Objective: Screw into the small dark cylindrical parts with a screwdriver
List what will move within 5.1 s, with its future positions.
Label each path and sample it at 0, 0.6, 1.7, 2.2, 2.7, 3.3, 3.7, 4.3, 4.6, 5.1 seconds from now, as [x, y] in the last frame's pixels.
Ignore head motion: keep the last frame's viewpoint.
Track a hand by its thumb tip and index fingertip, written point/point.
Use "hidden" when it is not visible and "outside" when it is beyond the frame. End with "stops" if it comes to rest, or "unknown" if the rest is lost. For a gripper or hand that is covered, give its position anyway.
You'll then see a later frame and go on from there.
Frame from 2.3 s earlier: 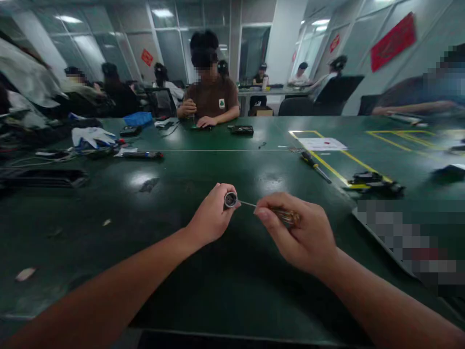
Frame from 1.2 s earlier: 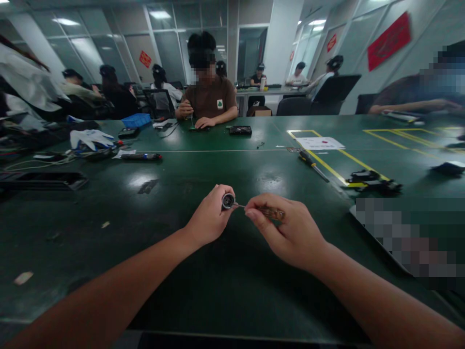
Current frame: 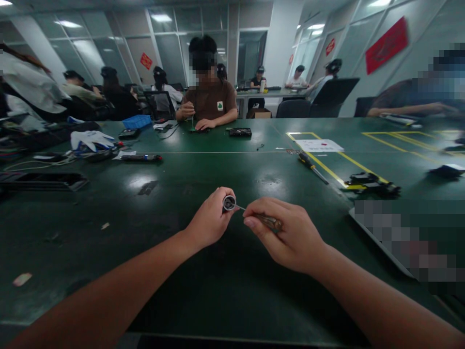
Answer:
small dark cylindrical part with silver rim: [229, 203] [230, 204] [234, 209] [236, 213] [234, 209] [232, 205] [231, 203] [230, 204] [229, 203] [226, 201]
screwdriver with clear amber handle: [262, 218] [262, 219] [260, 208] [258, 199] [262, 199] [265, 192] [261, 197] [258, 204] [262, 203] [259, 209]
left hand: [237, 207]/[234, 201] [235, 206]/[235, 203] [240, 213]/[241, 207] [242, 217]/[244, 213] [241, 213]/[241, 208] [239, 210]/[239, 207] [236, 206]/[235, 203] [236, 205]/[234, 202] [236, 204]/[234, 201] [235, 203]/[231, 200]
right hand: [249, 222]/[243, 220] [249, 220]/[245, 220] [250, 211]/[251, 206] [254, 198]/[250, 202] [255, 199]/[251, 201] [263, 185]/[259, 195] [256, 198]/[252, 199] [249, 207]/[246, 205] [256, 204]/[253, 203] [251, 211]/[245, 208]

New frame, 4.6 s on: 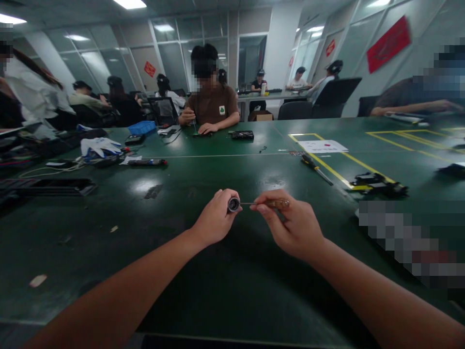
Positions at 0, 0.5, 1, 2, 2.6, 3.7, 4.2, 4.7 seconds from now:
screwdriver with clear amber handle: [265, 205] [263, 210] [260, 218] [256, 226] [257, 225] [267, 223] [259, 226] [264, 222]
right hand: [259, 205]/[256, 204] [255, 212]/[249, 209] [250, 221]/[244, 217] [247, 228]/[240, 223] [247, 225]/[241, 222] [254, 222]/[249, 220] [250, 228]/[242, 224] [254, 223]/[247, 220]

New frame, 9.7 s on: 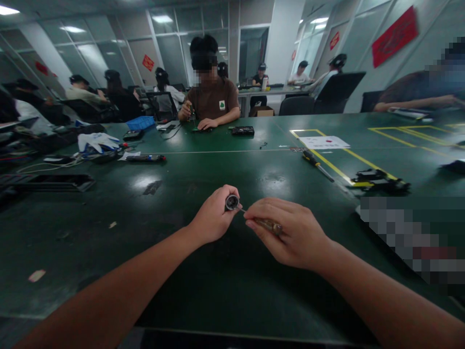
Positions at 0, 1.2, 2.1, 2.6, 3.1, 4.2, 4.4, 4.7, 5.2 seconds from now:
screwdriver with clear amber handle: [260, 221] [258, 222] [254, 222] [261, 206] [258, 209] [261, 211] [259, 208] [258, 211] [257, 214]
right hand: [253, 224]/[244, 221] [254, 221]/[244, 218] [250, 227]/[238, 223] [253, 209]/[246, 203] [252, 212]/[246, 208] [253, 213]/[249, 211] [253, 211]/[248, 208] [252, 214]/[248, 211] [250, 220]/[242, 215]

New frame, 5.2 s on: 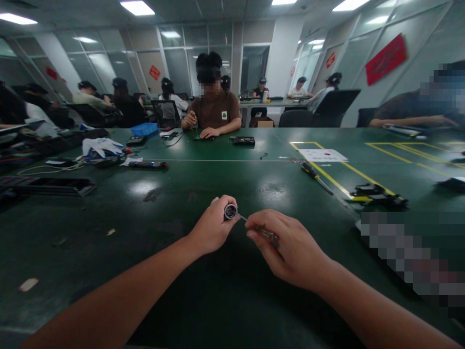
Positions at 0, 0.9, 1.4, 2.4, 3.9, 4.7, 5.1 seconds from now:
screwdriver with clear amber handle: [259, 230] [252, 239] [256, 234] [254, 238] [259, 229] [262, 227] [263, 225]
right hand: [252, 235]/[245, 230] [247, 239]/[239, 237] [248, 235]/[241, 232] [248, 242]/[240, 240] [252, 234]/[245, 231] [255, 232]/[249, 230] [258, 229]/[251, 228]

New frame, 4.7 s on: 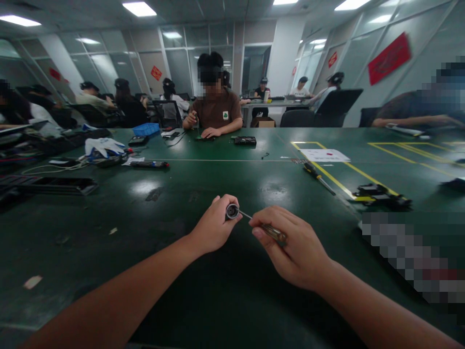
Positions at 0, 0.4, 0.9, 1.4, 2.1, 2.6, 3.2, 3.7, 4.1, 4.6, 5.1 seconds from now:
right hand: [257, 231]/[251, 229] [260, 228]/[253, 227] [260, 227]/[253, 226] [261, 224]/[255, 224] [261, 224]/[255, 224] [261, 227]/[255, 225] [261, 225]/[255, 223] [263, 226]/[255, 225] [259, 223]/[247, 221] [259, 225]/[242, 215] [258, 219]/[245, 214]

